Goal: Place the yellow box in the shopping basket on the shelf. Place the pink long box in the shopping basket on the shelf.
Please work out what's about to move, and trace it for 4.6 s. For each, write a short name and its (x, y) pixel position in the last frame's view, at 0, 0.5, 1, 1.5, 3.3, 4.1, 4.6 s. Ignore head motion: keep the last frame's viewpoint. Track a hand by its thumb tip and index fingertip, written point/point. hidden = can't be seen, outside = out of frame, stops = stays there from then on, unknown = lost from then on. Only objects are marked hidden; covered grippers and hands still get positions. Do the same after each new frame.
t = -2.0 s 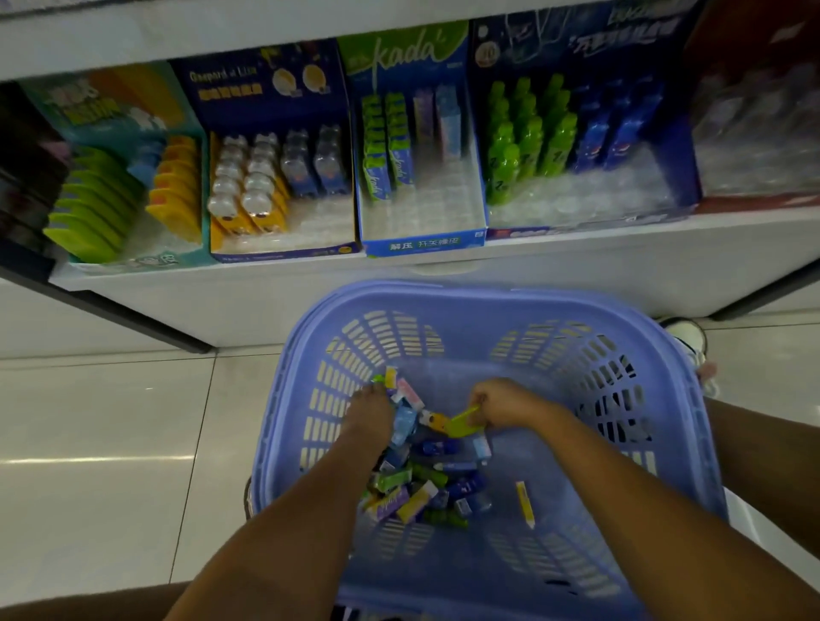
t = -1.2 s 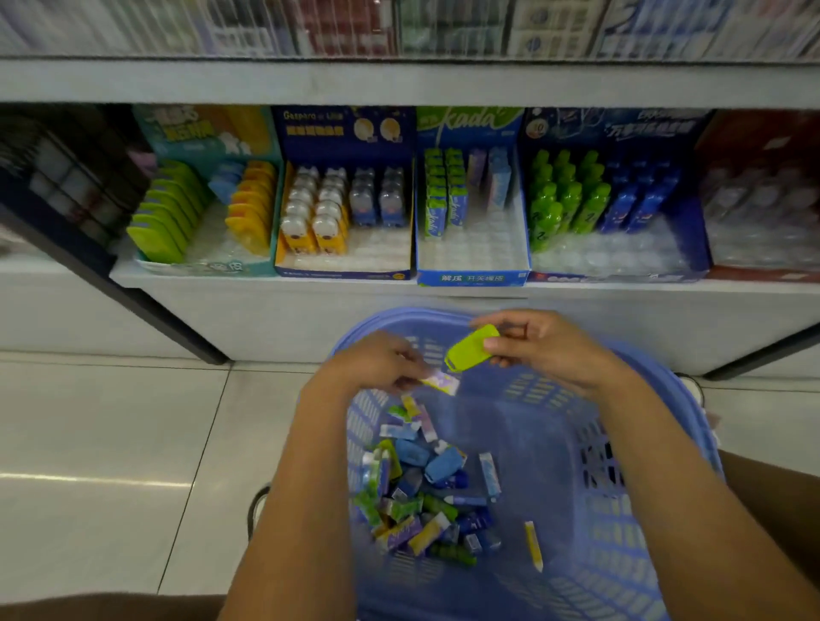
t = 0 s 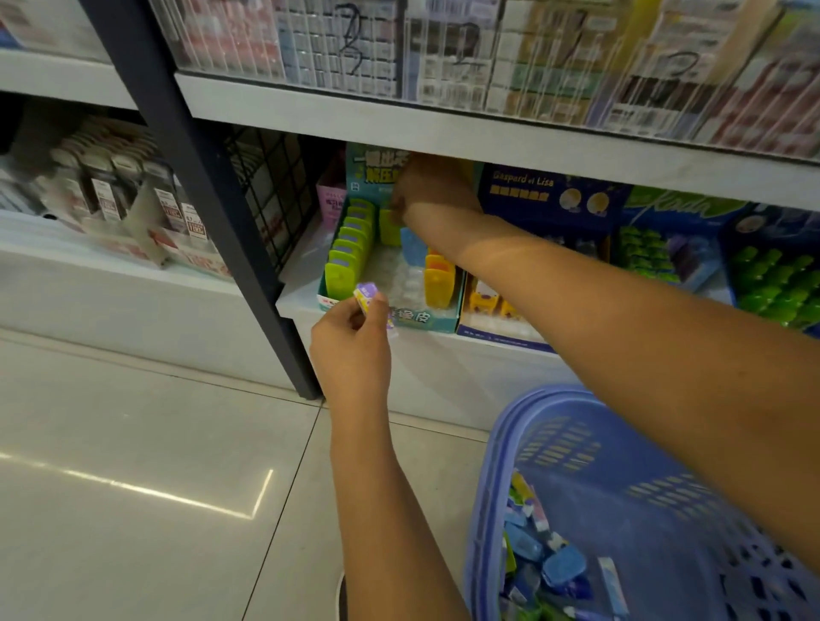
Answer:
purple and yellow long box: (368, 297) (371, 300) (594, 323) (695, 252) (675, 262) stops
pink and blue long box: (612, 585) (612, 585) (612, 585) (612, 585) (611, 574) (670, 518) (802, 316)
pink and blue long box: (538, 515) (538, 515) (538, 515) (538, 515) (538, 515) (589, 488) (638, 391)
left hand: (374, 291)/(379, 332) (364, 281)/(390, 284) (598, 325)/(598, 325) (697, 386)/(685, 331) (534, 560)/(528, 539) (594, 490)/(588, 496) (657, 376)/(693, 397)
right hand: (409, 184)/(404, 192) (395, 213)/(388, 190) (602, 325)/(611, 310) (716, 245)/(698, 255) (610, 574)/(612, 565) (672, 523)/(651, 508) (805, 319)/outside

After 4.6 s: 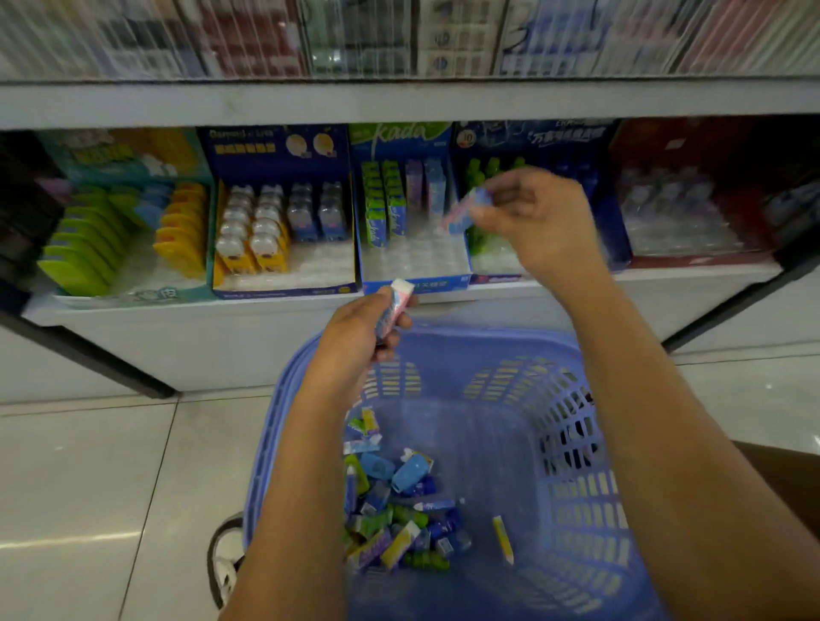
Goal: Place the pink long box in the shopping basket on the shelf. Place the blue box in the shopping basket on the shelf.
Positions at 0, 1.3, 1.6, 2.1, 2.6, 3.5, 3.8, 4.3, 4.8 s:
pink and blue long box: (466, 211) (434, 200) hidden hidden hidden hidden hidden hidden hidden
pink and blue long box: (395, 307) (427, 254) (445, 203) (439, 203) (440, 209) stops
flat light-blue eraser case: (411, 472) (411, 472) (411, 472) (411, 472) (411, 472) (410, 470) (426, 466) (441, 407) (420, 309)
flat light-blue eraser case: (377, 466) (377, 466) (377, 466) (377, 466) (377, 466) hidden hidden hidden (337, 313)
left hand: (387, 291)/(416, 301) (416, 266)/(417, 252) (436, 296)/(425, 248) (436, 297)/(425, 245) (436, 300)/(426, 247) (380, 474)/(378, 457) (368, 457)/(368, 446) (385, 444)/(384, 445) (328, 297)/(352, 306)
right hand: (473, 213)/(479, 197) (444, 253)/(448, 235) (453, 199)/(454, 188) (442, 197)/(436, 176) (441, 204)/(434, 190) (426, 465)/(410, 446) (432, 475)/(431, 457) (446, 398)/(440, 409) (435, 295)/(416, 290)

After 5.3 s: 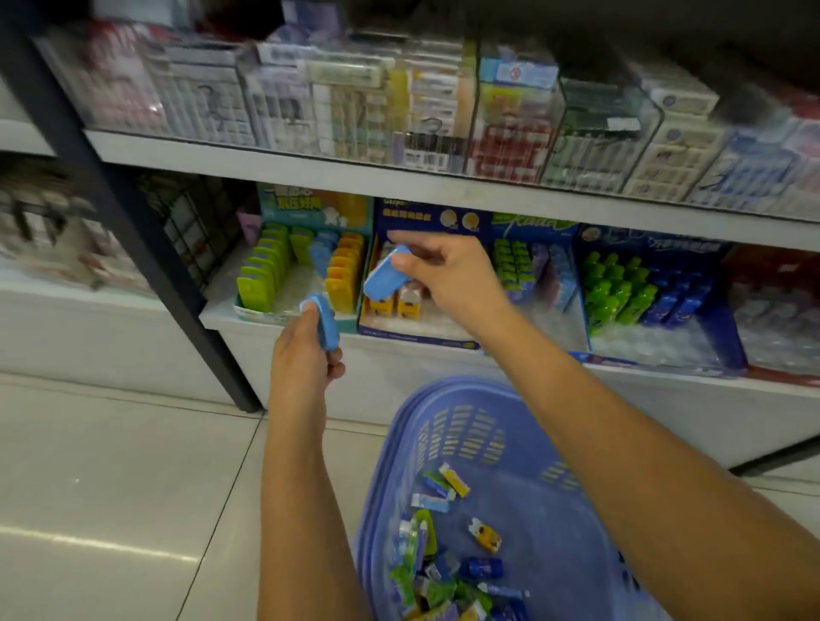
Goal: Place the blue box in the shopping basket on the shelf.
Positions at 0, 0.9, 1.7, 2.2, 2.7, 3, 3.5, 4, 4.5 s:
flat light-blue eraser case: (387, 274) (306, 263) hidden hidden hidden hidden hidden hidden hidden
flat light-blue eraser case: (323, 321) (280, 311) (266, 290) (273, 269) (297, 265) (303, 275) (302, 277) (308, 275) (308, 275)
left hand: (310, 300)/(331, 314) (283, 296)/(285, 300) (288, 293)/(268, 281) (260, 276)/(248, 268) (312, 315)/(309, 298) (305, 312)/(305, 296) (303, 313)/(299, 300) (349, 291)/(356, 324) (469, 570)/(465, 549)
right hand: (396, 255)/(393, 236) (311, 251)/(321, 247) (249, 275)/(282, 274) (284, 277)/(286, 255) (298, 267)/(301, 252) (300, 259)/(311, 259) (323, 265)/(321, 269) (375, 284)/(398, 299) outside/(511, 583)

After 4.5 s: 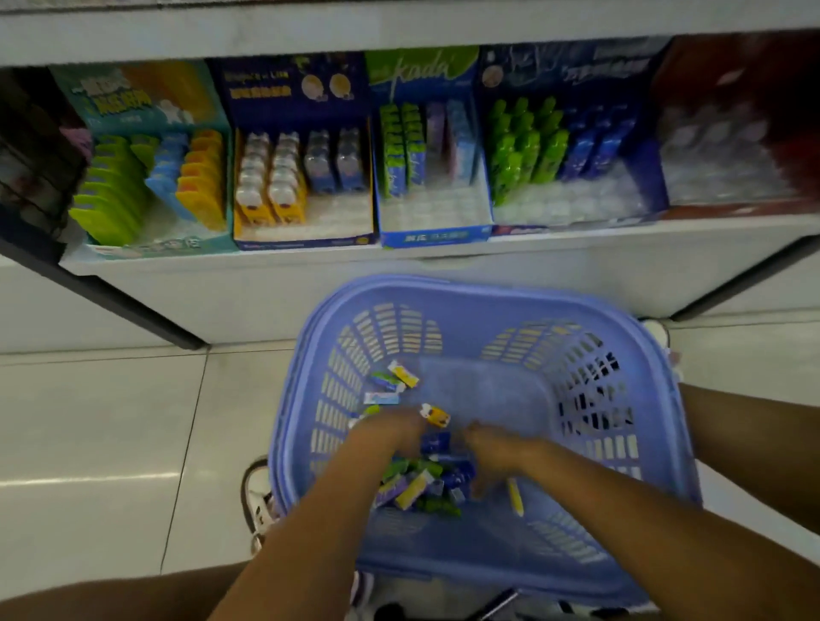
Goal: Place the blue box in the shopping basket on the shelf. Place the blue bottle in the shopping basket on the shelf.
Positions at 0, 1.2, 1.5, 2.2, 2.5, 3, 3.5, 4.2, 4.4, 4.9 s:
small blue bottle with clear cap: hidden hidden (489, 380) (450, 290) (417, 254) (309, 201) (321, 181) (359, 189) (353, 184) (353, 186)
green and blue long box: hidden (471, 429) (462, 369) (411, 280) (377, 267) (304, 249) (318, 235) (319, 253) (321, 255) (462, 225)
left hand: (416, 454)/(416, 436) (471, 401)/(463, 410) (459, 331)/(456, 343) (446, 269)/(444, 269) (401, 238)/(408, 255) (324, 221)/(297, 198) (325, 196)/(301, 183) (268, 211)/(300, 215) (261, 207)/(306, 215) (433, 228)/(437, 212)
right hand: (470, 491)/(464, 455) (454, 422)/(469, 421) (438, 352)/(461, 357) (437, 309)/(427, 280) (393, 278)/(402, 257) (332, 189)/(337, 177) (332, 172)/(329, 152) (353, 177)/(358, 163) (341, 177)/(344, 157) (474, 213)/(482, 201)

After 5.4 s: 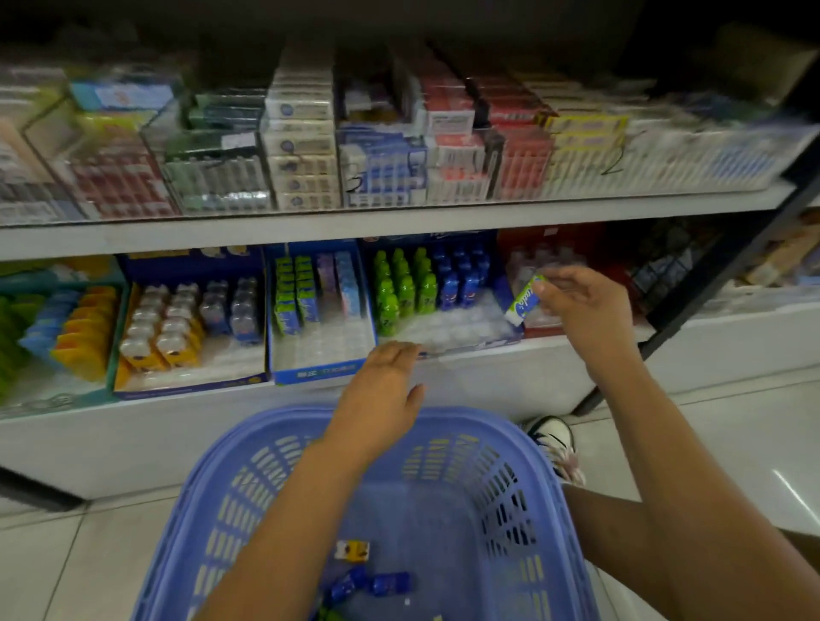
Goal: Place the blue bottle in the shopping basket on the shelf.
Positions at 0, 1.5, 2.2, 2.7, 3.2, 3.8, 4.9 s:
green and blue long box: (525, 300) (315, 313) stops
mini blue Pepsi bottle: (389, 584) (389, 584) (380, 578) (383, 514) (394, 424) (506, 279) (493, 286)
mini blue Pepsi bottle: (345, 585) (345, 585) (345, 585) (361, 554) (367, 418) (384, 394) (416, 380)
left hand: (421, 378)/(418, 335) (344, 389)/(331, 345) (343, 577)/(345, 586) (365, 561)/(356, 559) (376, 423)/(388, 427) (394, 392)/(389, 390) (423, 396)/(438, 382)
right hand: (535, 284)/(537, 275) (308, 305)/(310, 292) (386, 580)/(386, 564) (394, 516)/(384, 498) (403, 434)/(392, 404) (510, 280)/(508, 260) (415, 375)/(401, 356)

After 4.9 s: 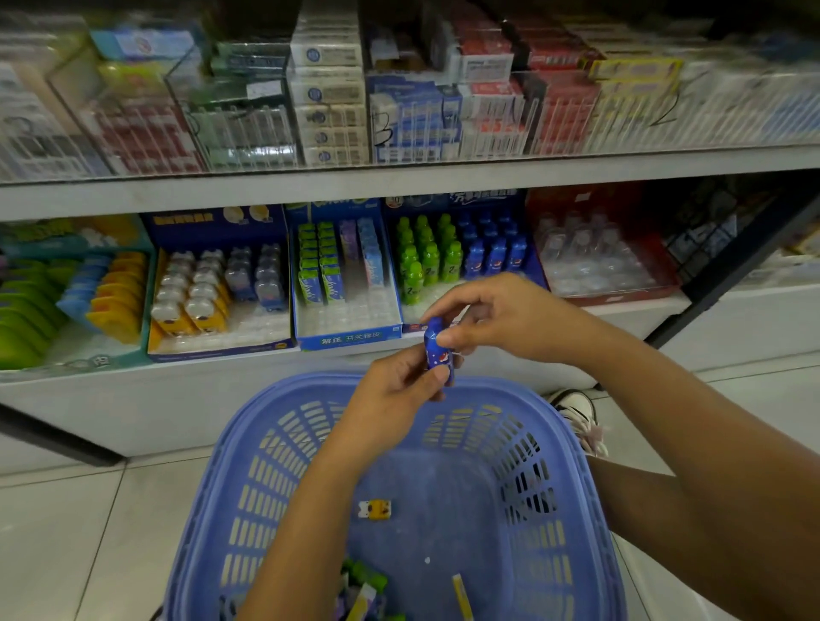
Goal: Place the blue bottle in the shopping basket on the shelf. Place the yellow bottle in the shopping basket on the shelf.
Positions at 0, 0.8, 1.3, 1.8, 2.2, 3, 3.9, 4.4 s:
mini blue Pepsi bottle: (438, 348) (520, 269) stops
small yellow bottle with clear cap: (374, 510) (374, 510) (374, 510) (374, 510) (372, 507) (361, 406) (164, 333) (161, 334)
small blue bottle with clear cap: hidden hidden hidden hidden hidden (342, 458) (143, 412) (190, 390)
left hand: (445, 364)/(461, 350) (454, 360)/(440, 301) (424, 364)/(428, 344) (335, 560)/(324, 558) (339, 534)/(335, 528) (341, 439)/(346, 451) (90, 399)/(123, 396) (138, 373)/(173, 371)
right hand: (438, 342)/(423, 323) (522, 264)/(517, 247) (501, 269)/(507, 264) (385, 509)/(388, 482) (375, 499)/(374, 487) (366, 390)/(350, 381) (159, 325)/(167, 309) (138, 382)/(125, 344)

